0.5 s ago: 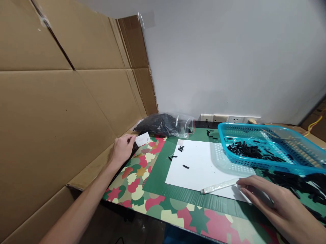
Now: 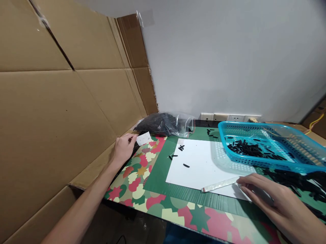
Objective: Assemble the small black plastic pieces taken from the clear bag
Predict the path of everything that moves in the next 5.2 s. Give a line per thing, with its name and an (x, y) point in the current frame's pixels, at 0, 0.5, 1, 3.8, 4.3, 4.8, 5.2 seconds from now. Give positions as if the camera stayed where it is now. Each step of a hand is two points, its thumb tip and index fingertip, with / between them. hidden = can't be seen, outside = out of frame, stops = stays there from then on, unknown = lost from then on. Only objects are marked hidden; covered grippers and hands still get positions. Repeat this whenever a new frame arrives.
right hand: (242, 188)/(236, 188) (242, 187)/(237, 189) (243, 186)/(238, 191) (240, 180)/(237, 188) stops

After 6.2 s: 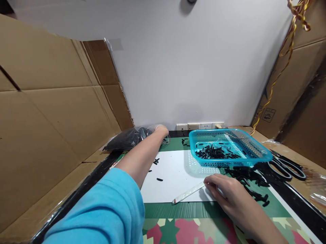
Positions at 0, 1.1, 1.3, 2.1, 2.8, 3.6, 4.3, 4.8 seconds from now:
handful of small black plastic pieces: hidden hidden hidden (167, 136) (183, 178) (180, 179) (184, 183) (185, 183)
small black plastic piece: hidden hidden hidden hidden hidden (197, 175) (203, 171) (202, 171)
right hand: (208, 184)/(205, 192) (209, 185)/(204, 192) (209, 185)/(204, 192) (208, 183)/(206, 190) (185, 193)/(188, 198) (201, 181)/(201, 181) (206, 173)/(205, 172) (205, 173)/(204, 171)

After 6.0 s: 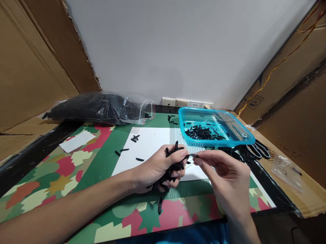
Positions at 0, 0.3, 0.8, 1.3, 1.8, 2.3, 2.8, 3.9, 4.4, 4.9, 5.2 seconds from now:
small black plastic piece: (194, 156) (193, 156) (193, 158) (193, 157) (192, 158) (193, 158) (193, 159) (188, 162) (191, 159) stops
left hand: (189, 150)/(182, 164) (188, 150)/(181, 165) (191, 153)/(182, 166) (189, 150)/(180, 164) (191, 152)/(181, 165) (192, 153)/(181, 165) (191, 154)/(181, 166) (191, 155)/(184, 170) (189, 152)/(181, 166) stops
right hand: (197, 160)/(197, 156) (198, 160)/(197, 157) (198, 163)/(197, 160) (196, 163)/(200, 150) (197, 162)/(202, 151) (197, 161)/(201, 151) (197, 161)/(201, 151) (191, 163)/(189, 165) (195, 162)/(194, 160) (195, 163)/(195, 162) (199, 161)/(198, 161)

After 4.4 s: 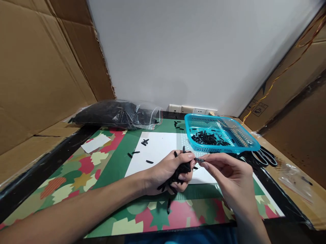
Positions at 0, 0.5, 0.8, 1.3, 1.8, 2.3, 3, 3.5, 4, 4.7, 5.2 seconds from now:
handful of small black plastic pieces: (179, 172) (179, 171) (179, 171) (182, 178) (183, 187) (185, 192) (185, 200) (183, 198) (183, 175) stops
left hand: (197, 154)/(190, 167) (198, 155)/(190, 168) (198, 154)/(190, 167) (204, 166)/(192, 176) (208, 180)/(195, 189) (211, 190)/(195, 199) (211, 205)/(194, 212) (209, 201)/(194, 208) (200, 159)/(194, 174) stops
right hand: (202, 163)/(201, 162) (203, 165)/(202, 163) (206, 163)/(205, 163) (205, 165)/(199, 159) (200, 165)/(192, 157) (199, 168)/(188, 166) (197, 177)/(195, 185) (195, 175)/(197, 183) (210, 161)/(210, 168) (204, 165)/(203, 165) (205, 164)/(203, 165)

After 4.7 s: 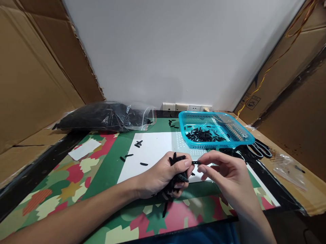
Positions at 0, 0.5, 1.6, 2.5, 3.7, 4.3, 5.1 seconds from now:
left hand: (195, 161)/(187, 175) (196, 161)/(188, 175) (194, 159)/(187, 171) (194, 160)/(187, 173) (195, 163)/(186, 175) (199, 170)/(188, 180) (194, 159)/(186, 172)
right hand: (199, 165)/(197, 164) (199, 163)/(197, 164) (199, 166)/(197, 161) (198, 164)/(196, 164) (197, 166)/(197, 166) (202, 155)/(199, 155) (204, 161)/(203, 167)

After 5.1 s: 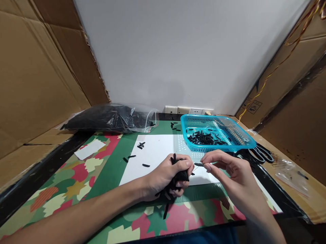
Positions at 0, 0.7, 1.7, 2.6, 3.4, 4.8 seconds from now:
handful of small black plastic pieces: (177, 178) (176, 178) (176, 177) (176, 177) (177, 177) (180, 184)
left hand: (196, 162)/(188, 174) (196, 162)/(186, 173) (195, 162)/(187, 174) (196, 161)/(188, 176) (195, 160)/(188, 176) (198, 166)/(189, 184)
right hand: (205, 164)/(205, 170) (199, 165)/(197, 169) (201, 166)/(200, 166) (200, 164)/(199, 168) (201, 163)/(199, 169) (204, 173)/(197, 174)

